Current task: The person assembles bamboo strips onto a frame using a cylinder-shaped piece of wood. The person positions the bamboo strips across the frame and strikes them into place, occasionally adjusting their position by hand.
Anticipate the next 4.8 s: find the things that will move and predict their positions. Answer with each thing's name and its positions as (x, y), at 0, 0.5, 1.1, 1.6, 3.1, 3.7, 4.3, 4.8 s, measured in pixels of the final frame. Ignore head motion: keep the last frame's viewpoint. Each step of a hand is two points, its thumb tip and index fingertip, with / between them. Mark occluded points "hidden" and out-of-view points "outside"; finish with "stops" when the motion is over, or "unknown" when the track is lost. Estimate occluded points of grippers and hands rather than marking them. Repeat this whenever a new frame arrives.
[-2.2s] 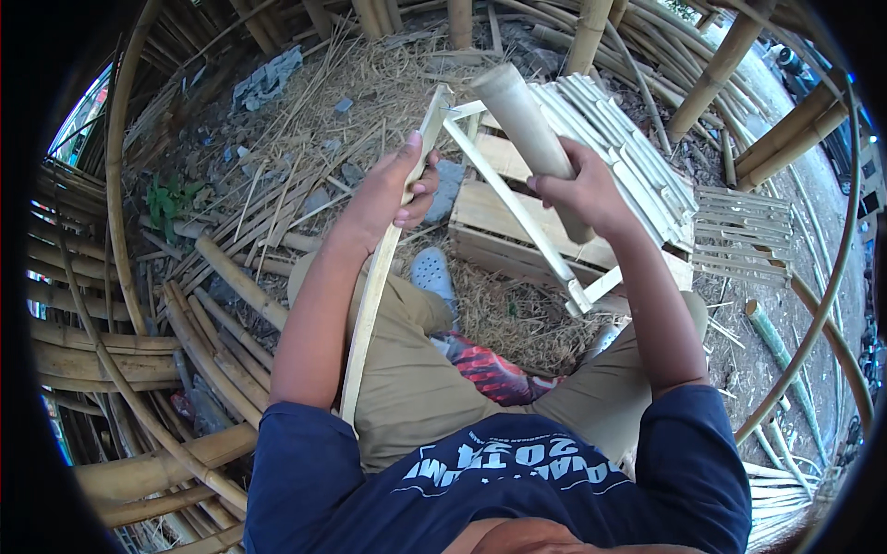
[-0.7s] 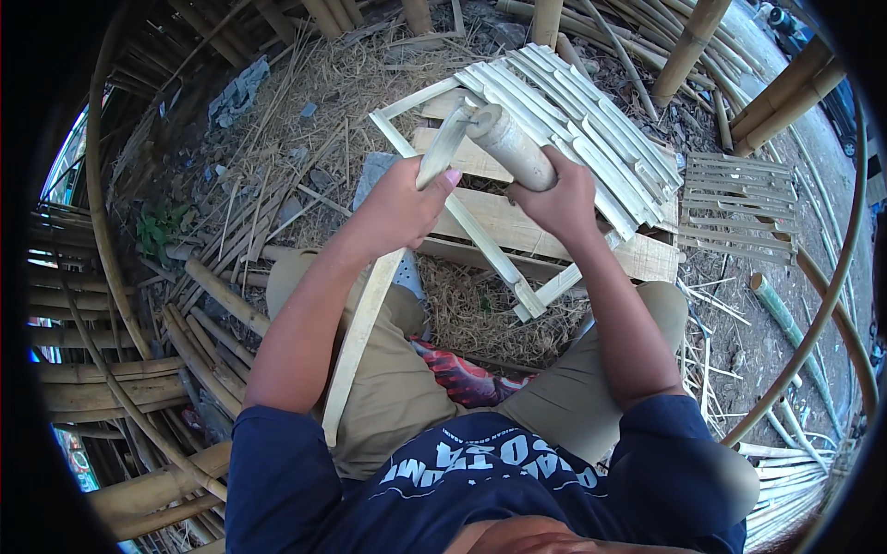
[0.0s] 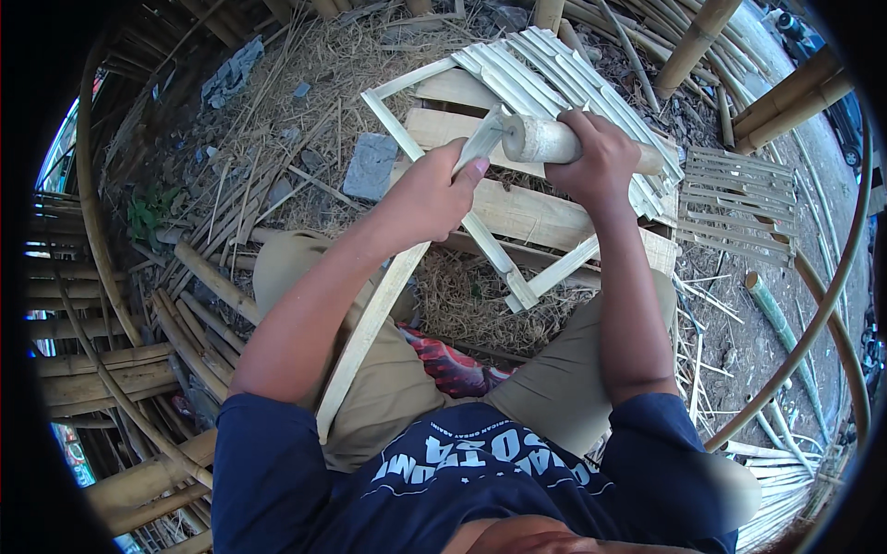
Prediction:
long flat bamboo strip: (402, 267) (395, 269) (396, 270) (394, 269) (490, 108) (523, 134) (517, 138) (536, 130)
wooden cylinder mallet: (575, 147) (527, 143) (521, 146) (536, 137) (532, 180) (558, 197) stops
left hand: (487, 159)/(484, 170) (475, 159)/(472, 174) (468, 159)/(468, 148) (473, 163)/(474, 186) (475, 123)/(459, 118) (512, 146)/(499, 134) (528, 123)/(482, 148) (520, 108)/(487, 146)
right hand: (551, 147)/(559, 126) (516, 164)/(528, 140) (497, 166)/(508, 146) (522, 162)/(535, 125) (519, 145)/(515, 125) (552, 112)/(524, 145) (548, 115)/(522, 149) (581, 95)/(530, 128)

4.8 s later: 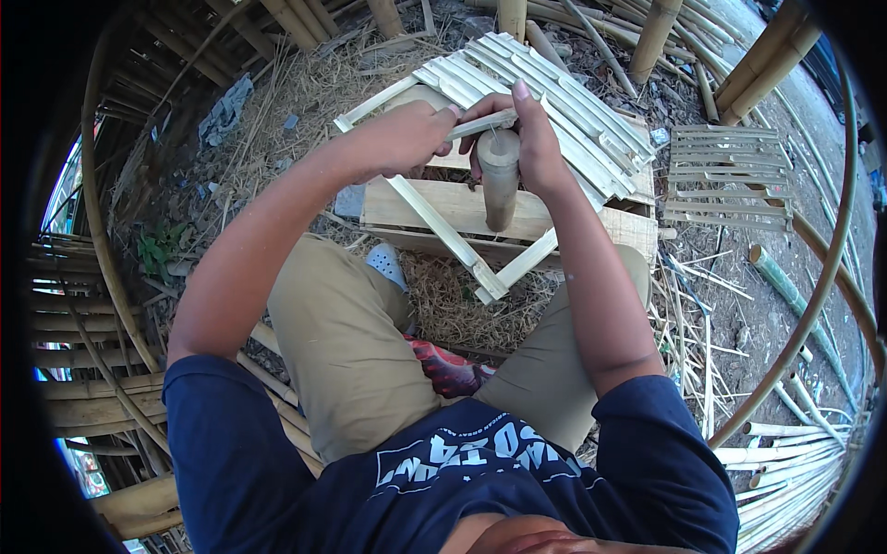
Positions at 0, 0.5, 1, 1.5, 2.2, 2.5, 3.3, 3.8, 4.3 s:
long flat bamboo strip: (471, 127) (325, 139) (464, 117) (447, 116) (459, 111) (467, 124) (466, 143) (466, 163) (465, 162)
wooden cylinder mallet: (499, 183) (494, 184) (487, 183) (485, 184) (488, 185) (497, 193) (499, 198) (497, 206) (495, 207)
left hand: (454, 110)/(430, 150) (444, 97)/(422, 122) (445, 118)/(430, 146) (427, 114)/(408, 138) (435, 121)/(422, 139) (446, 129)/(439, 146) (448, 147)/(452, 167) (456, 150)/(463, 179) (454, 144)/(458, 159)
right hand: (503, 86)/(466, 126) (478, 98)/(464, 121) (499, 87)/(460, 141) (498, 84)/(463, 145) (475, 74)/(464, 111) (474, 104)/(472, 136) (465, 119)/(464, 154) (460, 140)/(457, 157) (459, 138)/(460, 171)

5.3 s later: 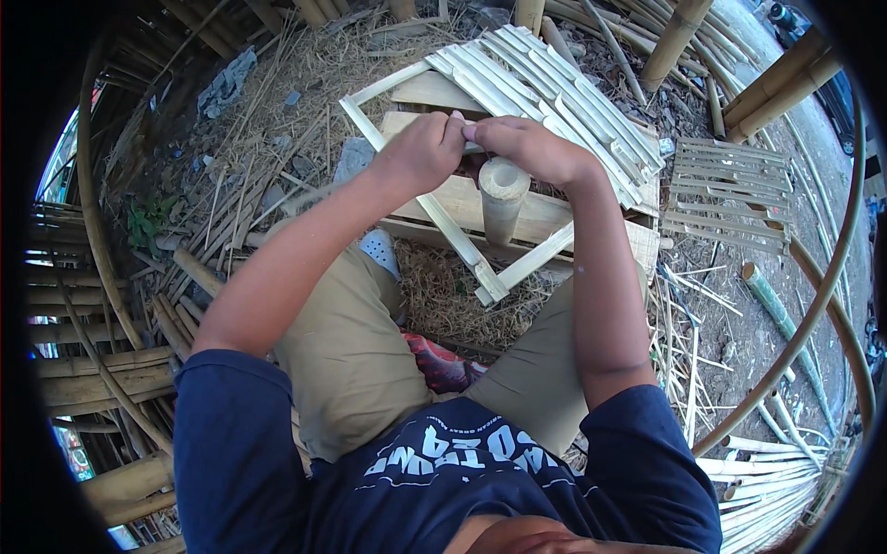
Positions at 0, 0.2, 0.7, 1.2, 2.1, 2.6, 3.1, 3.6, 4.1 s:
long flat bamboo strip: (471, 145) (489, 148) (444, 89) (466, 104) (324, 170) (323, 185) (326, 185) (445, 106) (442, 104)
wooden cylinder mallet: (502, 201) (512, 203) (484, 192) (478, 191) (491, 187) (489, 189) (491, 188) (469, 196) (452, 201)
left hand: (460, 128)/(451, 136) (461, 137)/(455, 152) (422, 95)/(420, 111) (439, 93)/(434, 103) (425, 101)/(409, 136) (424, 107)/(409, 145) (432, 105)/(416, 142) (422, 96)/(421, 128) (467, 109)/(441, 115)
right hand: (469, 132)/(465, 158) (490, 108)/(481, 147) (466, 108)/(459, 122) (479, 108)/(461, 118) (524, 94)/(491, 113) (524, 98)/(489, 117) (529, 99)/(492, 117) (445, 125)/(435, 147) (446, 134)/(433, 149)

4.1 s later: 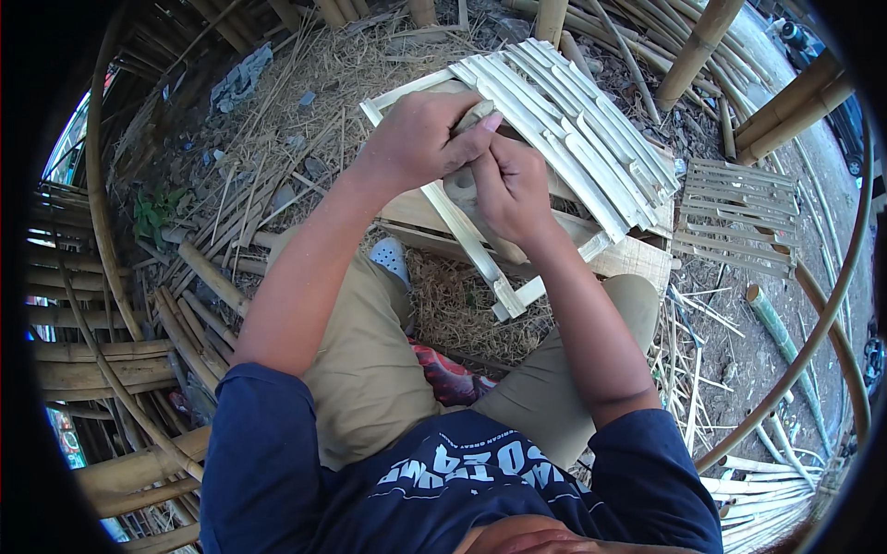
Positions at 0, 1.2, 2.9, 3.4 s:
long flat bamboo strip: (474, 115) (456, 103) (392, 208) (370, 136)
wooden cylinder mallet: (478, 215) (497, 206) (488, 208) (472, 193)
left hand: (501, 122)/(471, 126) (445, 90)/(453, 138) (449, 113)/(456, 144) (302, 24)/(322, 16)
right hand: (476, 146)/(461, 160) (508, 120)/(483, 137) (488, 130)/(455, 164) (450, 205)/(458, 159)

